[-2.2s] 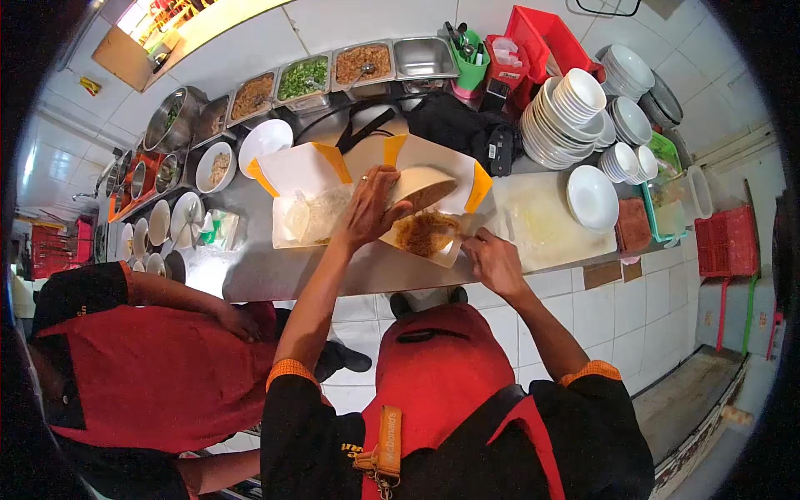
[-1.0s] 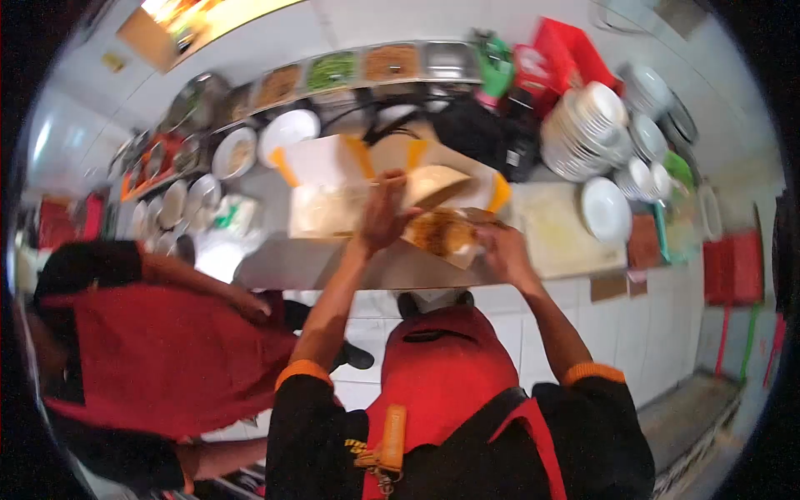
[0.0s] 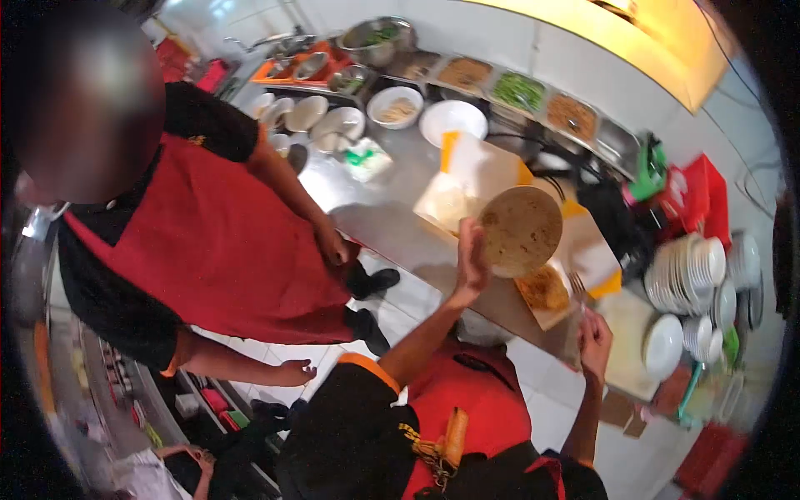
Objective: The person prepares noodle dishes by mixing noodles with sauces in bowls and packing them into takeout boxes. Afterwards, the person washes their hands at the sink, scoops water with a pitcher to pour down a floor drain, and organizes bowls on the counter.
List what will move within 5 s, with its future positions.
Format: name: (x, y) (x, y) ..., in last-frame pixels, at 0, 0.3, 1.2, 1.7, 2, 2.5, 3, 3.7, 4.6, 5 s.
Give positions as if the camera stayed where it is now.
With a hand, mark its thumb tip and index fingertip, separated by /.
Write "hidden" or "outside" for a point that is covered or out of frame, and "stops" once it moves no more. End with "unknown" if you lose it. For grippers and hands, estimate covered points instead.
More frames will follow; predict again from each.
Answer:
sauce-stained mixing bowl: (519, 231) (373, 171) (304, 174) (311, 171) stops
metal fork: (580, 292) (572, 297) (565, 296) (561, 279) (567, 260) (556, 300) (559, 270) (566, 314) (574, 312) (564, 276)
left hand: (479, 232)/(477, 218) (340, 202)/(350, 190) (303, 188)/(301, 202) (524, 300)/(525, 295) (528, 310)/(528, 306) (526, 315)/(530, 304) (523, 317)/(528, 307) (525, 317)/(532, 306) (524, 318)/(532, 306) (523, 326)/(532, 314)
right hand: (585, 318)/(580, 310) (578, 322)/(574, 313) (573, 315)/(573, 301) (571, 293)/(567, 279) (572, 283)/(572, 267) (571, 325)/(568, 306) (567, 292)/(568, 278) (580, 329)/(577, 313) (589, 328)/(587, 313) (561, 306)/(557, 291)

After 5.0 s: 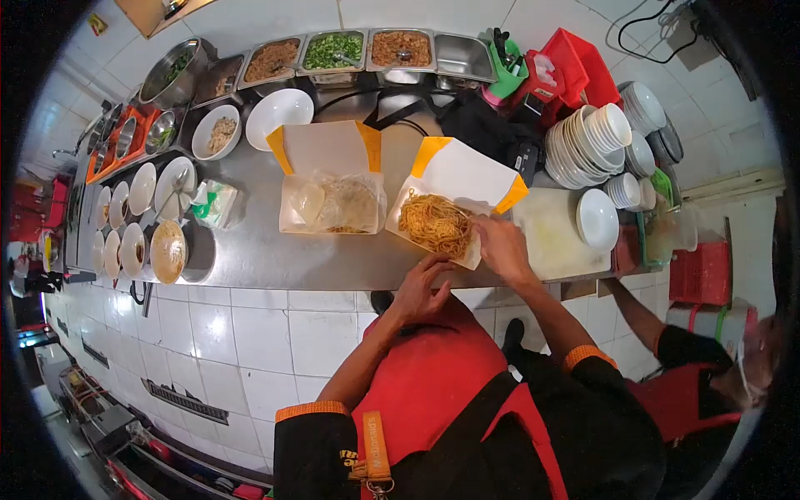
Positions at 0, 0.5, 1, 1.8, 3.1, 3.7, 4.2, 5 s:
metal fork: (464, 212) (443, 215) (444, 249) (488, 246) (517, 245) (575, 255) (573, 242) (532, 224)
clear plastic sheet: hidden hidden (507, 234) (507, 234) (507, 234) (517, 249) (506, 242) (467, 239)
left hand: (448, 282)/(451, 266) (447, 289)/(452, 273) (399, 254)/(399, 246) (404, 259)/(400, 250) (433, 287)/(432, 281) (502, 288)/(502, 276) (458, 262)/(468, 249) (447, 240)/(452, 230)
right hand: (476, 244)/(464, 231) (459, 237)/(453, 223) (469, 266)/(460, 251) (511, 272)/(501, 259) (527, 261)/(522, 257) (574, 283)/(570, 279) (573, 267)/(568, 262) (517, 233)/(519, 247)

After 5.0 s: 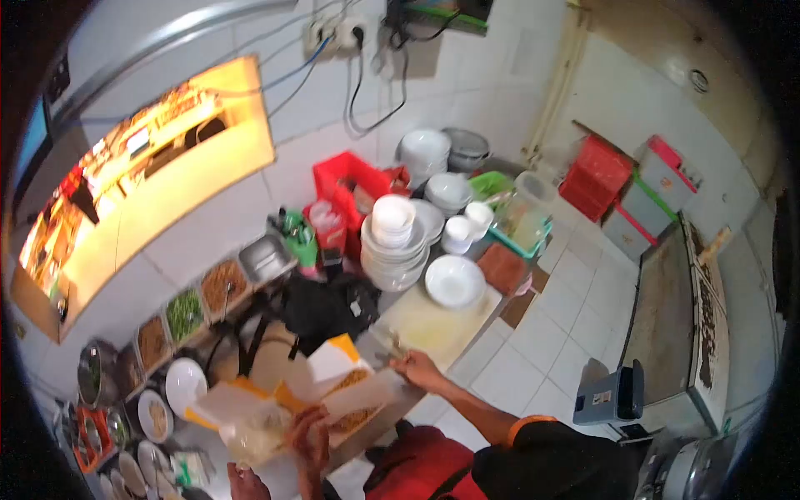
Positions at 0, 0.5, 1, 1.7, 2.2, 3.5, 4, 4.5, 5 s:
metal fork: (396, 345) (399, 347) (384, 338) (370, 345) (159, 475) hidden hidden hidden hidden
clear plastic sheet: (354, 400) (356, 406) (353, 397) (343, 399) (333, 419) hidden hidden hidden hidden
left hand: (324, 424)/(323, 415) (279, 450)/(273, 446) (331, 440)/(328, 438) (343, 437)/(338, 431) outside outside outside unknown
right hand: (390, 361)/(403, 368) (395, 363)/(404, 360) (387, 369)/(393, 367) (385, 369)/(374, 369) (176, 468)/(181, 471) unknown

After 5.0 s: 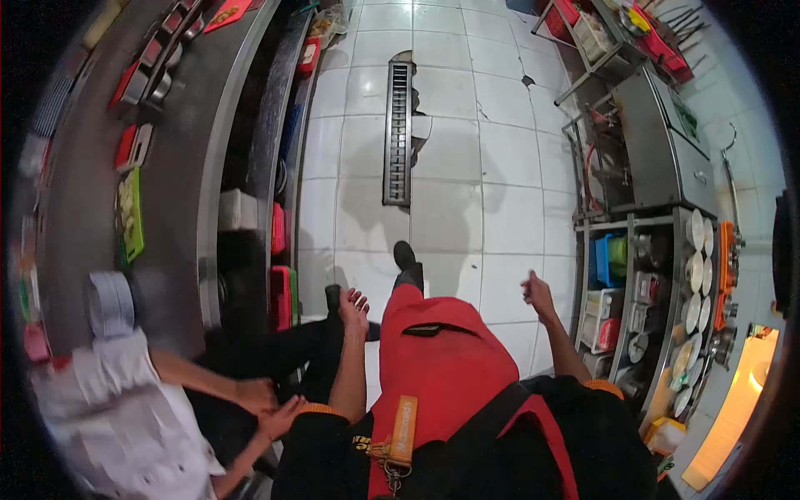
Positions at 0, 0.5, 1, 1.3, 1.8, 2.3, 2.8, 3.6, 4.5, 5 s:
left hand: (339, 286)/(352, 286) (338, 74)/(347, 83) (342, 16)/(349, 24) outside outside outside outside outside outside outside
right hand: (532, 272)/(523, 289) (536, 174)/(524, 191) outside outside/(463, 1) outside outside outside outside outside outside

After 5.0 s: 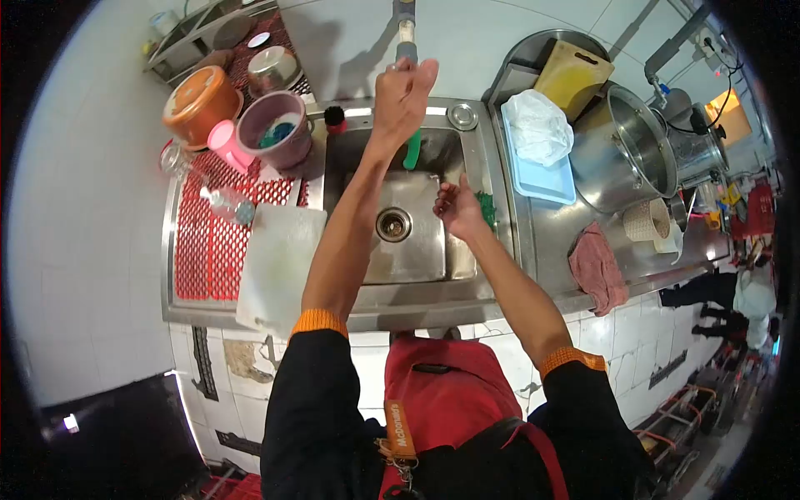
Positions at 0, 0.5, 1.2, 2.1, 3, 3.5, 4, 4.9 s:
left hand: (436, 66)/(414, 98) (396, 164)/(399, 162) (381, 77)/(390, 57) (603, 261)/(595, 228) (701, 373)/(691, 390) (705, 366)/(710, 367) (719, 336)/(719, 338) (730, 298)/(728, 298)
right hand: (465, 172)/(444, 187) (402, 180)/(402, 170) (449, 215)/(449, 219) (601, 279)/(603, 267) (684, 370)/(687, 367) (710, 355)/(714, 352) (694, 390)/(692, 389) (735, 327)/(735, 328)

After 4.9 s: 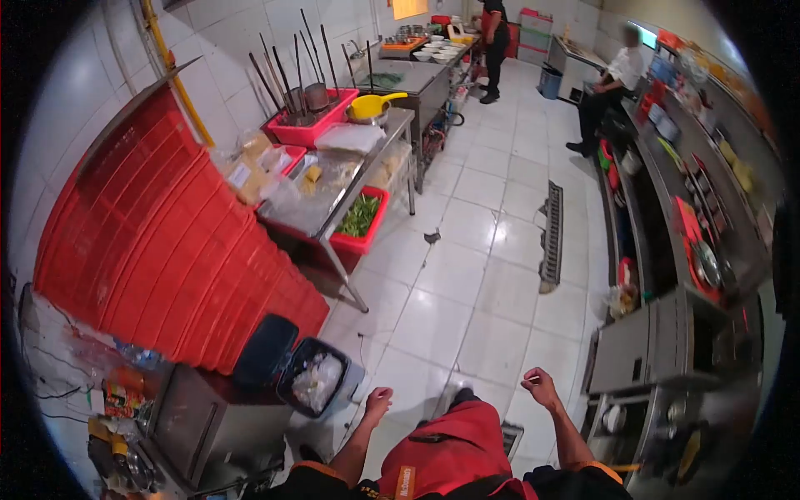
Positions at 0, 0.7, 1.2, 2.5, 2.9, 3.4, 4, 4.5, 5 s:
yellow plastic pitcher: (369, 107) (371, 101) (366, 90) (419, 50) (407, 49) (377, 60) (363, 82) (365, 71) (387, 46)
rectangular steel lid: (385, 82) (385, 82) (385, 82) (387, 88) (389, 83) (404, 89) (410, 92) (408, 91) (395, 87)
green cloth: (381, 80) (381, 80) (381, 80) (383, 84) (387, 81) (406, 87) (413, 89) (411, 89) (394, 85)
left hand: (389, 392)/(389, 393) (422, 259)/(425, 260) (405, 124)/(405, 129) (382, 76)/(377, 80) (383, 72)/(381, 76) (404, 78)/(401, 81) (414, 82)/(408, 82) (410, 81)/(403, 82) (391, 76)/(386, 77)
right hand: (524, 375)/(526, 376) (391, 98)/(389, 91) (387, 79)/(382, 77) (431, 50)/(432, 52) (421, 48)/(421, 50) (394, 56)/(391, 55) (376, 74)/(376, 75) (374, 61)/(377, 64) (400, 40)/(402, 43)

